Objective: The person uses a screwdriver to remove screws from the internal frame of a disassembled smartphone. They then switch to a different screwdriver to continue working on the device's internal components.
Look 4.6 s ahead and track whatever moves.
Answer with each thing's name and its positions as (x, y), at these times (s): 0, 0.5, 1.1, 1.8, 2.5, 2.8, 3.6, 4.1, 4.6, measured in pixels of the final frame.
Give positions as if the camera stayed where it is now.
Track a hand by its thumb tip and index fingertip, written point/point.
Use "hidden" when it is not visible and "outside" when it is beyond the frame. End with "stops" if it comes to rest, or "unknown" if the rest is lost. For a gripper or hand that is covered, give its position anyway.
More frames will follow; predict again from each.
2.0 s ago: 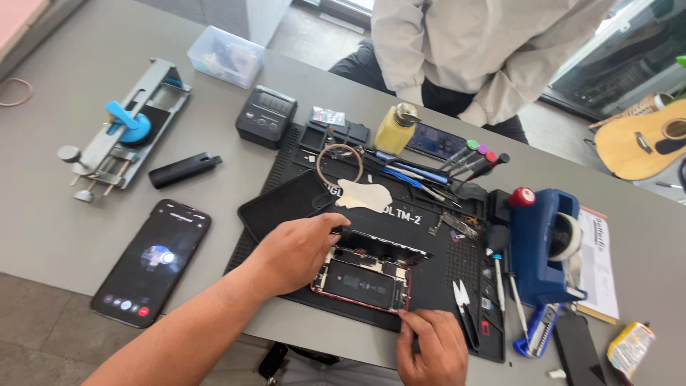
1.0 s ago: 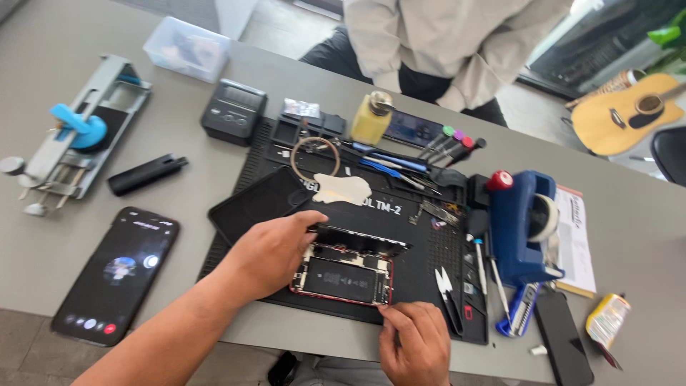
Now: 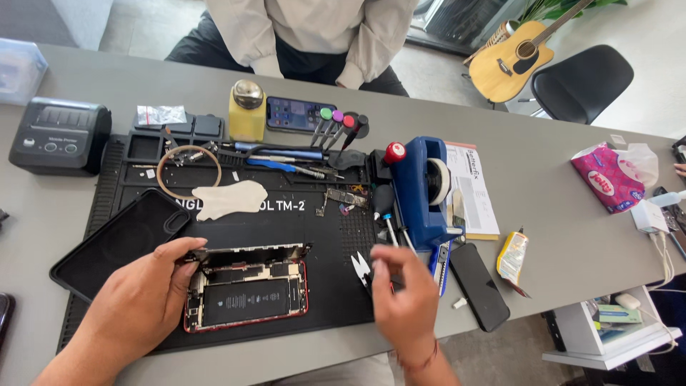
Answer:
silver screwdriver with pink-red cap: (338, 134) (338, 134) (335, 133) (373, 231) (276, 270) (271, 272) (247, 279) (249, 275) (251, 274)
opened red smartphone with raised screen: (248, 289) (245, 290) (240, 289) stops
right hand: (383, 263)/(374, 253) (332, 147)/(335, 141) (329, 145)/(336, 146) (363, 219)/(345, 219) (278, 279)/(302, 250) (276, 280)/(296, 254) (272, 281)/(269, 268) (262, 285)/(275, 263) (263, 283)/(270, 260)

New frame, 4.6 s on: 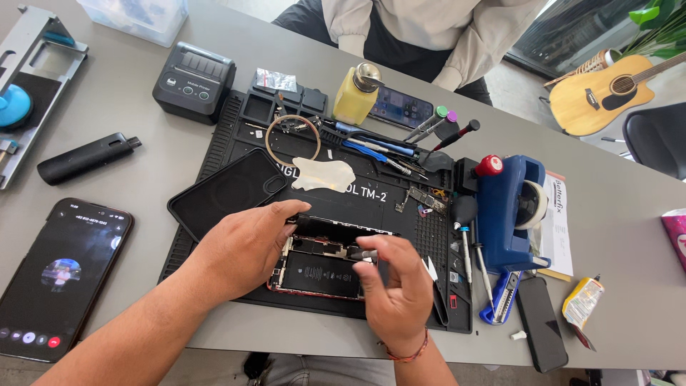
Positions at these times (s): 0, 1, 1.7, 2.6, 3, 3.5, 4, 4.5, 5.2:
silver screwdriver with pink-red cap: (366, 254) (395, 249) (428, 255) (436, 273) (385, 262) (425, 286) (368, 254) (352, 250) (339, 255)
right hand: (361, 264)/(373, 244) (377, 260)/(422, 229) (388, 259)/(419, 252) (410, 265)/(414, 260) (395, 271)/(381, 270) (399, 274)/(402, 267) (350, 262)/(387, 232) (342, 258)/(368, 231) (331, 262)/(343, 244)

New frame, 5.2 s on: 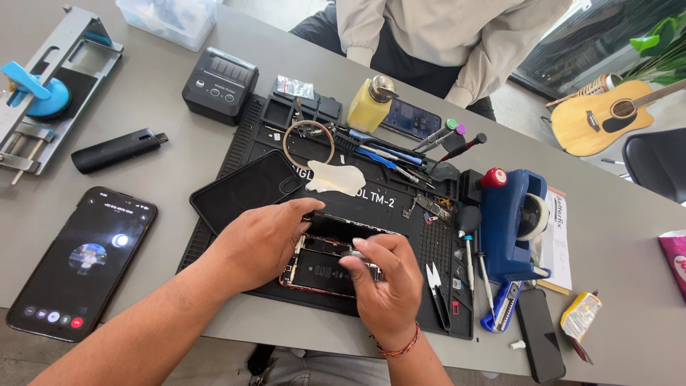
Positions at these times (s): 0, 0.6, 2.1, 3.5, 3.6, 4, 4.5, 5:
silver screwdriver with pink-red cap: (355, 253) (357, 250) (352, 249) (429, 260) (429, 259) (429, 256) (435, 265) (385, 252)
right hand: (347, 259)/(359, 243) (349, 255)/(359, 237) (358, 257)/(367, 227) (386, 261)/(425, 255) (384, 260)/(425, 254) (380, 259)/(423, 253) (406, 259)/(421, 258) (367, 259)/(405, 234)

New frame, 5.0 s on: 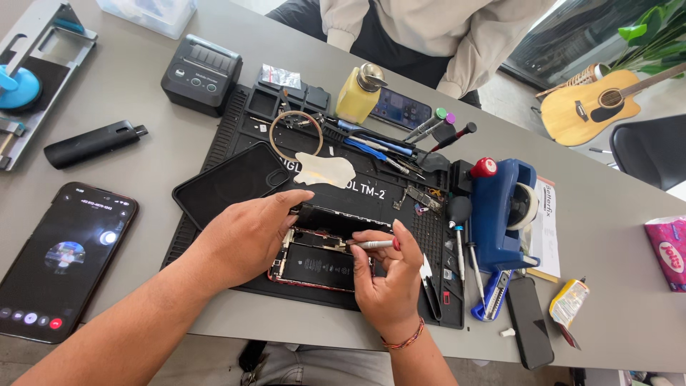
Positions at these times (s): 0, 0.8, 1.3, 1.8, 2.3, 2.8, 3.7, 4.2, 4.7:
silver screwdriver with pink-red cap: (374, 244) (356, 242) (364, 237) (359, 240) (366, 239) (426, 247) (415, 249) (416, 252) (410, 272)
right hand: (357, 252)/(394, 226) (354, 249)/(360, 226) (368, 244)/(368, 219) (364, 245)/(371, 216) (352, 246)/(383, 216) (410, 248)/(405, 245) (370, 251)/(401, 242) (376, 253)/(403, 243) (378, 257)/(400, 252)

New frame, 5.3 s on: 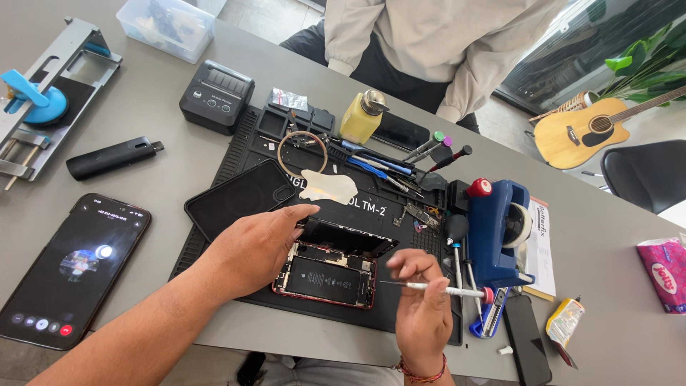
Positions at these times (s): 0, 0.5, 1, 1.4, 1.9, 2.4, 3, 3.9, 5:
silver screwdriver with pink-red cap: (448, 291) (389, 256) (375, 253) (369, 251) (370, 253) (369, 252) (363, 252) (392, 256) (345, 268)
right hand: (448, 279)/(401, 277) (365, 263)/(414, 234) (362, 257)/(391, 234) (370, 257)/(375, 233) (369, 254)/(376, 235) (367, 253)/(376, 234) (356, 256)/(375, 234) (386, 257)/(421, 231) (349, 270)/(342, 258)

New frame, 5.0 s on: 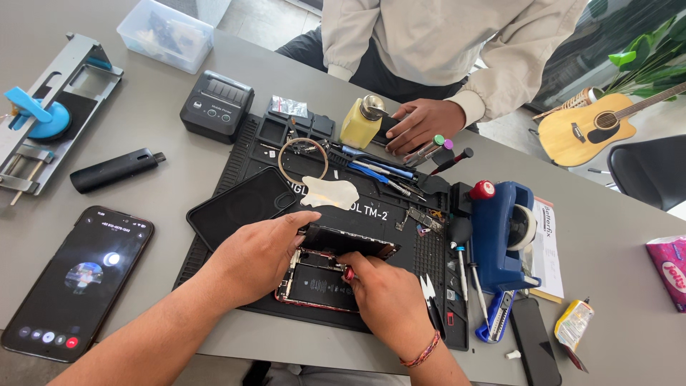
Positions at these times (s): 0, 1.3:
silver screwdriver with pink-red cap: (348, 273) (445, 267)
right hand: (352, 276)/(345, 264) (424, 269)/(425, 253)

